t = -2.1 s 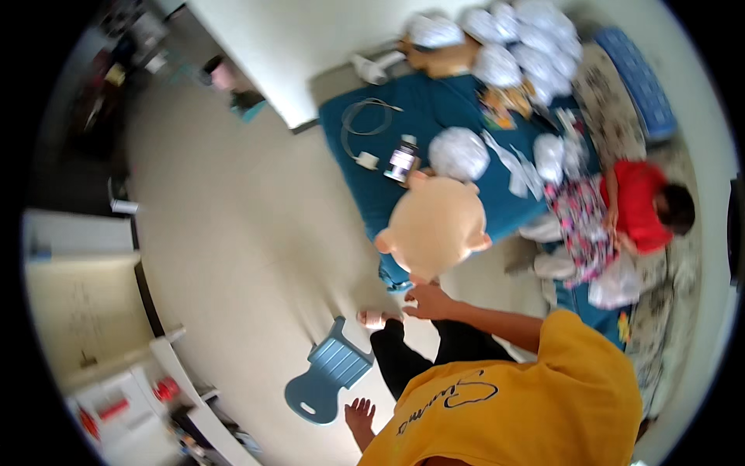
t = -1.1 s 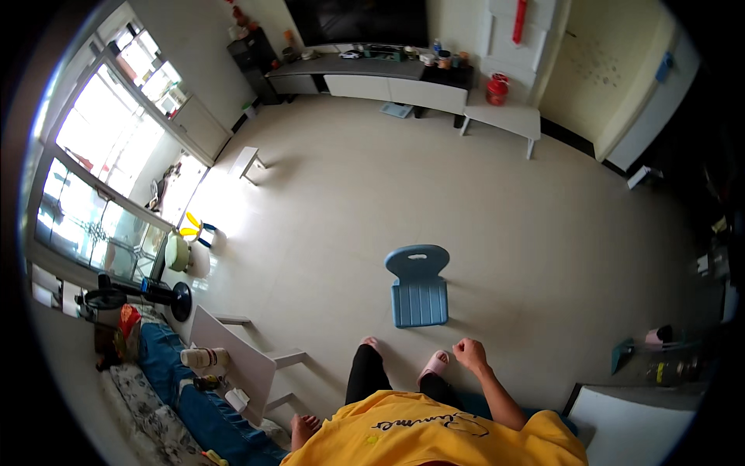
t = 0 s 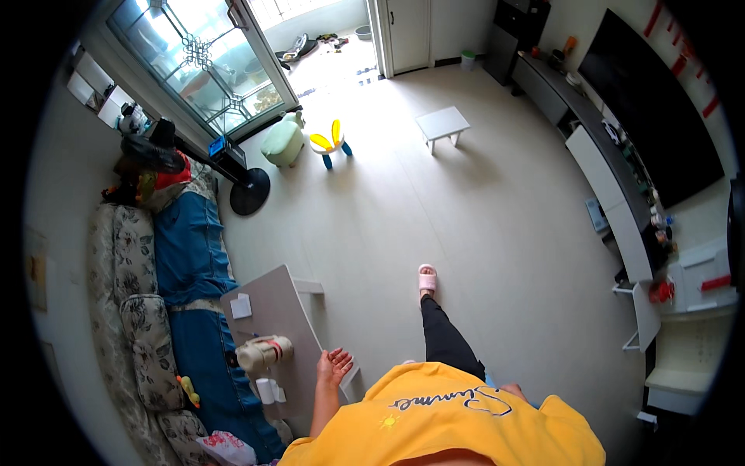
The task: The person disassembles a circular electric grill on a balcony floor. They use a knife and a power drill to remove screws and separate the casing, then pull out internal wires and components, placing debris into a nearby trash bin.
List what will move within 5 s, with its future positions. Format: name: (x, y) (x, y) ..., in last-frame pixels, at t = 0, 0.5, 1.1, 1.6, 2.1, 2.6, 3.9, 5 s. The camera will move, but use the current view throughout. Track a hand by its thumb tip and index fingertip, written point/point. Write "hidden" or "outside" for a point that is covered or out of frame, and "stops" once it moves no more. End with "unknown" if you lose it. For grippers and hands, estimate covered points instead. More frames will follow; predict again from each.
left hand: (323, 351)/(340, 350) (318, 312)/(331, 310) (292, 154)/(301, 154) (319, 112)/(326, 117) (295, 69)/(299, 73) (296, 40)/(298, 43) (312, 34)/(312, 38) (417, 48)/(411, 43)
right hand: (501, 391)/(501, 394) (456, 179)/(460, 185) (454, 136)/(456, 137) (395, 49)/(398, 51) (375, 40)/(375, 39) (352, 28)/(353, 29) (345, 46)/(343, 51) (332, 91)/(331, 92)

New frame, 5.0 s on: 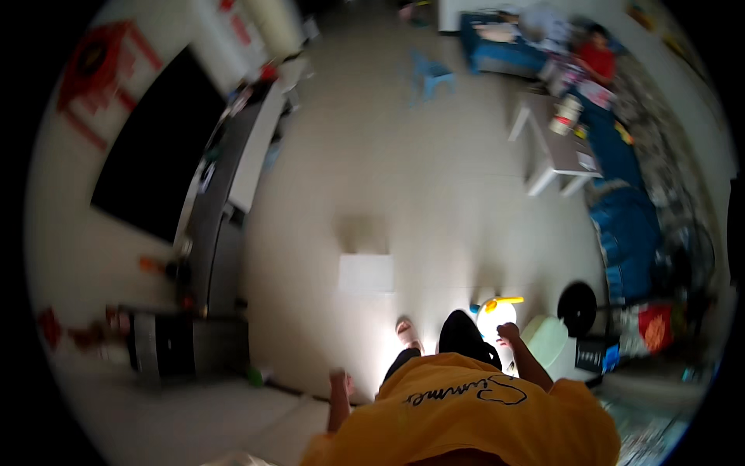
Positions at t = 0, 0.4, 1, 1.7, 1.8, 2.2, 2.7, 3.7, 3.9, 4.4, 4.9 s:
black-handled knife: hidden hidden hidden hidden hidden hidden (197, 289) (348, 406) (355, 423) (384, 450) outside
left hand: (344, 369)/(347, 379) (410, 168)/(398, 146) (370, 131)/(372, 95) (319, 385)/(309, 388) (317, 403)/(310, 407) (278, 389)/(276, 395) (252, 344)/(255, 351) (338, 398)/(345, 404) (395, 410)/(402, 413) (451, 430)/(457, 428) outside
right hand: (497, 327)/(497, 333) (504, 302)/(507, 305) (479, 232)/(481, 233) (450, 292)/(455, 293) (436, 308)/(440, 310) (328, 283)/(334, 280) (202, 293)/(205, 289) (343, 388)/(343, 383) (352, 408)/(351, 401) (377, 441)/(380, 434) outside

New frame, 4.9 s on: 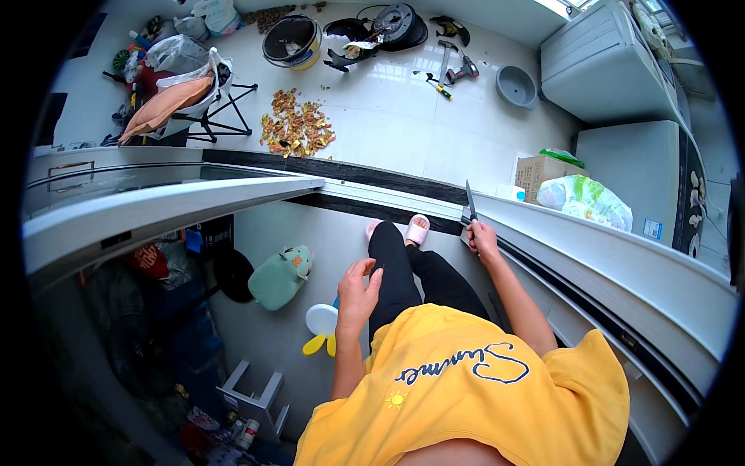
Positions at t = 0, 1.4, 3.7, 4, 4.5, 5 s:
black-handled knife: (471, 207) (441, 31) (380, 36) (383, 31) (388, 25) (392, 18)
left hand: (379, 272)/(372, 262) (381, 34)/(379, 37) (376, 36)/(376, 37) (377, 37)/(377, 38) (376, 36)/(376, 38) (378, 45)/(376, 48)
right hand: (473, 219)/(469, 230) (446, 40)/(448, 47) (384, 43)/(387, 44) (384, 47)/(386, 47) (384, 45)/(386, 45) (400, 25)/(406, 27)

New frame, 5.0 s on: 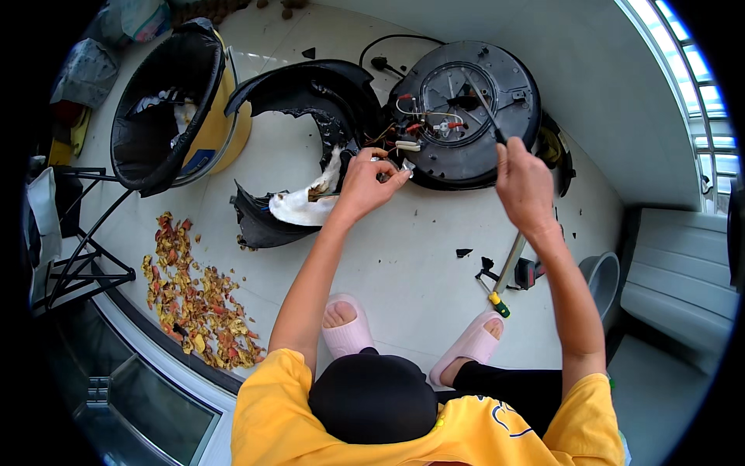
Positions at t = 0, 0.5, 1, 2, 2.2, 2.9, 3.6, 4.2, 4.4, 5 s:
black-handled knife: (488, 111) (521, 102) (547, 96) (567, 129) (565, 124) (466, 220) (417, 203) (416, 203) (412, 197) (409, 189)
round electric grill body: (468, 112) (467, 112) (465, 114) (487, 147) (484, 144) (471, 149) stops
left hand: (401, 171)/(394, 174) (411, 147)/(411, 136) (409, 146)/(410, 140) (440, 216)/(444, 203) (400, 196)/(400, 181) (410, 190)/(405, 182) (403, 192)/(400, 189) (405, 191)/(402, 190) (402, 186)/(398, 187) (402, 184)/(399, 183)
right hand: (500, 147)/(511, 159) (511, 107)/(534, 131) (512, 100)/(527, 113) (544, 145)/(546, 146) (540, 140)/(547, 147) (485, 253)/(489, 259) (427, 231)/(437, 237) (422, 231)/(430, 238) (421, 227)/(428, 236) (417, 225)/(423, 224)

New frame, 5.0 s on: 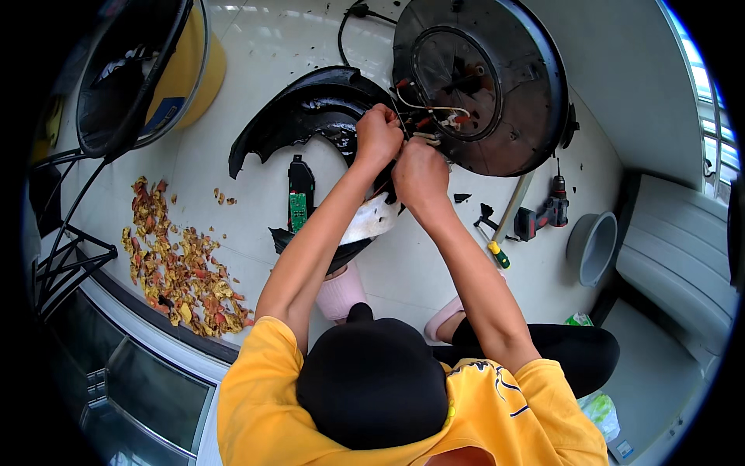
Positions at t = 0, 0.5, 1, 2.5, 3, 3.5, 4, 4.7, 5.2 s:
black-handled knife: (403, 126) (482, 113) (574, 51) (573, 54) (577, 62) (584, 44) (590, 29) (512, 134) hidden
round electric grill body: (477, 85) (477, 85) (484, 74) (482, 77) (484, 77) (476, 45) (463, 38) (407, 12) (370, 11)
left hand: (395, 121)/(391, 120) (386, 121)/(383, 112) (409, 146)/(400, 127) (429, 145)/(429, 134) (442, 141)/(440, 134) (399, 49)/(393, 36) outside outside/(332, 7) outside/(299, 5)
right hand: (412, 165)/(419, 164) (466, 135)/(495, 145) (554, 66)/(564, 80) (553, 75)/(561, 81) (552, 66)/(557, 69) (548, 20)/(550, 12) (578, 31)/(580, 30) (516, 157)/(520, 148) (520, 232)/(522, 227)

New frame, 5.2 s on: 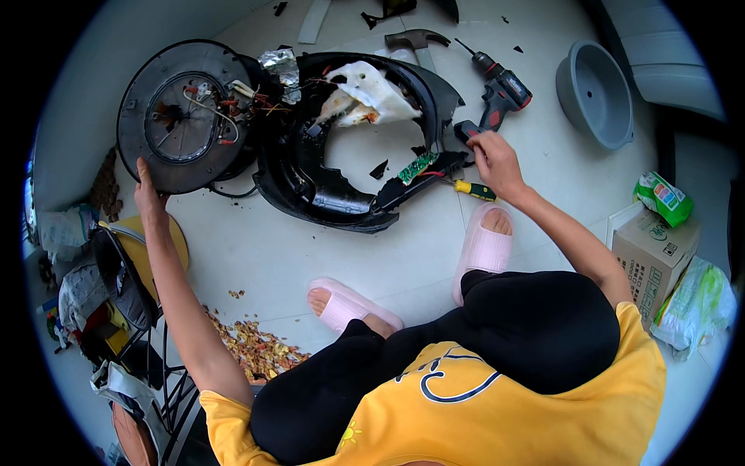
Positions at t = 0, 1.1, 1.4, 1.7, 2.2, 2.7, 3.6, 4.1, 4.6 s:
round electric grill body: (189, 118) (197, 225) (196, 215) (194, 216) (181, 226) (189, 219) (186, 223) (182, 227) (187, 221)
gray and red cordless drill: (498, 101) (498, 101) (499, 101) (504, 94) (554, 87) (321, 166) (316, 170) (300, 167) (305, 154)
left hand: (142, 158)/(154, 167) (173, 281)/(190, 285) (176, 273)/(190, 282) (177, 268)/(175, 274) (182, 238)/(128, 255) (163, 218)/(119, 223) (163, 217)/(121, 222) (149, 224)/(123, 223) (148, 227)/(126, 224)
right hand: (478, 148)/(476, 141) (523, 122)/(535, 112) (502, 104)/(504, 112) (502, 87)/(501, 91) (563, 110)/(529, 93) (312, 186)/(312, 183) (304, 182)/(306, 181) (282, 173)/(286, 172) (319, 178)/(302, 165)

